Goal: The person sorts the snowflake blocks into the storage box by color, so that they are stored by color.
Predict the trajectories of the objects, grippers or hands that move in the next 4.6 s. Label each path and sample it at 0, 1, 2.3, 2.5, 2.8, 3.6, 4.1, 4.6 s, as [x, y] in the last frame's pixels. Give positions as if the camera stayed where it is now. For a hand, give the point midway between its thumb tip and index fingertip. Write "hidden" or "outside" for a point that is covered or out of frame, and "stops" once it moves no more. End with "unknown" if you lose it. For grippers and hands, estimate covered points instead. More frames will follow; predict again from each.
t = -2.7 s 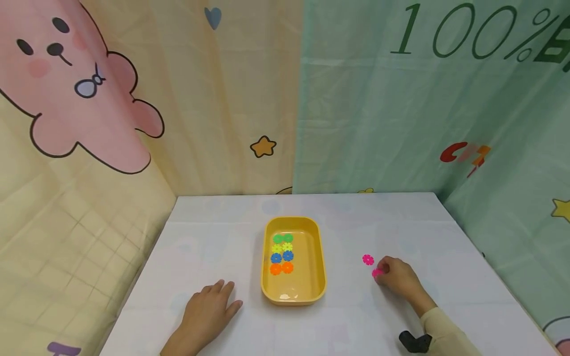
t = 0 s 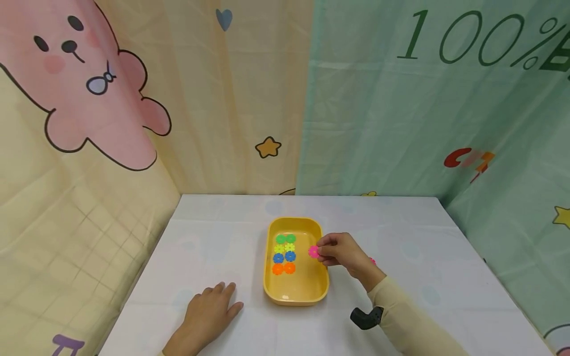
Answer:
pink snowflake block: [314, 252] [283, 275] [276, 284] stops
right hand: [315, 250] [284, 275] [276, 281] [276, 276] [279, 267] [339, 244] [370, 251] [372, 255]

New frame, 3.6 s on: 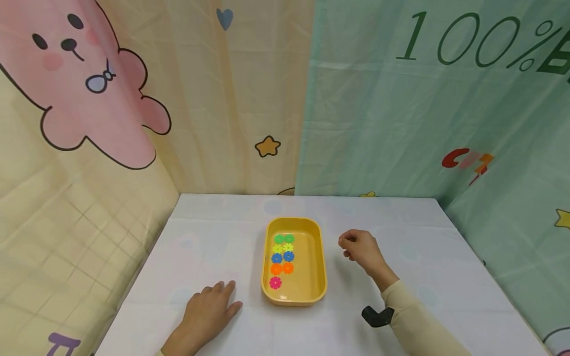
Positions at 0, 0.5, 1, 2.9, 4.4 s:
pink snowflake block: [368, 263] [368, 263] [368, 263] [364, 265] [327, 239]
right hand: [338, 243] [368, 250] [370, 254] [367, 266] [328, 235]

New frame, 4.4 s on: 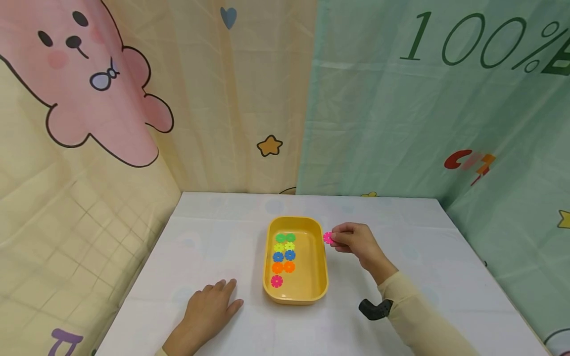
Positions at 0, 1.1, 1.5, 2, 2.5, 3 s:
pink snowflake block: [329, 238] [301, 256] [294, 266] [290, 277] stops
right hand: [330, 235] [301, 253] [294, 265] [290, 276] stops

